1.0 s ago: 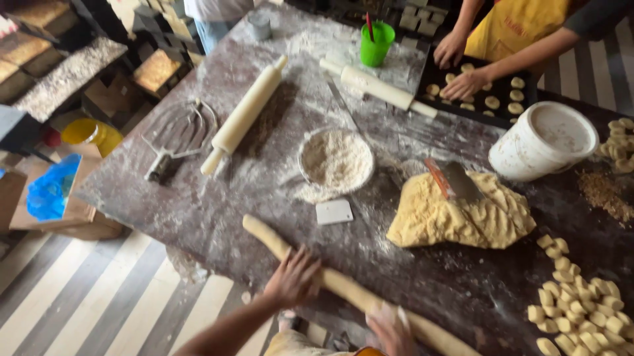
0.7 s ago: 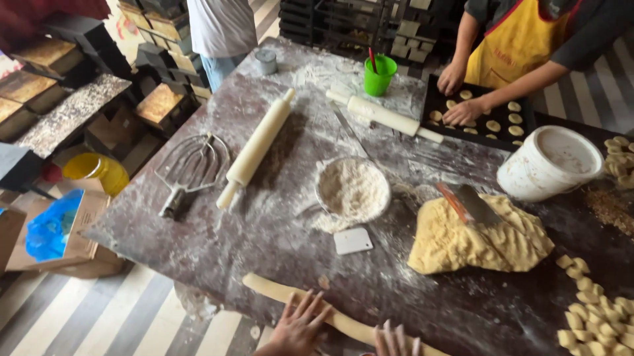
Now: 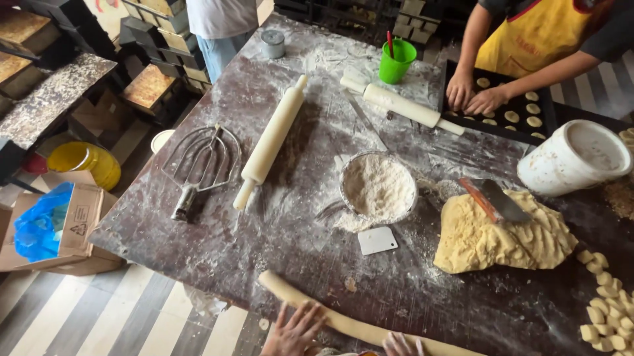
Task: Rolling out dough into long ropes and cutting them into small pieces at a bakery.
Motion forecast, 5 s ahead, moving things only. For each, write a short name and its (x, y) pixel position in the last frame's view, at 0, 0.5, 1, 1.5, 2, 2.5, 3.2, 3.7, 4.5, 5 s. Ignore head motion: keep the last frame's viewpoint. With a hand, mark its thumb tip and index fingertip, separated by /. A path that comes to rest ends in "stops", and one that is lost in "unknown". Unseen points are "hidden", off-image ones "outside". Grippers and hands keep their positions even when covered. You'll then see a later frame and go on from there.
long dough rope: (376, 335) (416, 297) (405, 325) (398, 313) (403, 320) (410, 310) (376, 275) (354, 266) (383, 346) (387, 310)
left hand: (321, 346)/(326, 311) (335, 239)/(325, 211) (303, 296)/(299, 265) (315, 287)/(312, 261) (334, 314)/(333, 283) (356, 250)/(346, 222) (295, 239)/(291, 210) (251, 291)/(260, 257) (230, 344)/(238, 306) (259, 245)/(260, 219)
right hand: (380, 325)/(390, 296) (371, 278)/(380, 254) (351, 317)/(361, 292) (350, 311)/(355, 285) (341, 310)/(345, 285) (364, 271)/(380, 248) (311, 248)/(325, 223) (282, 299)/(291, 270) (293, 354)/(304, 322) (294, 271)/(306, 247)

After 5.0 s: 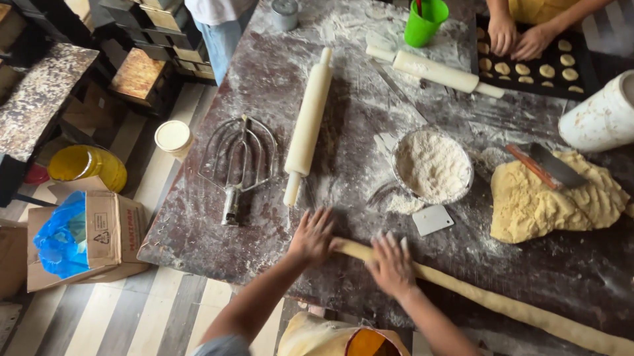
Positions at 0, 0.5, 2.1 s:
long dough rope: (475, 294) (432, 308) (375, 289)
left hand: (340, 242)/(334, 216) (344, 311)/(345, 280) (455, 319)/(451, 287)
right hand: (370, 262)/(377, 238) (418, 318)/(422, 297) (480, 337)/(488, 308)

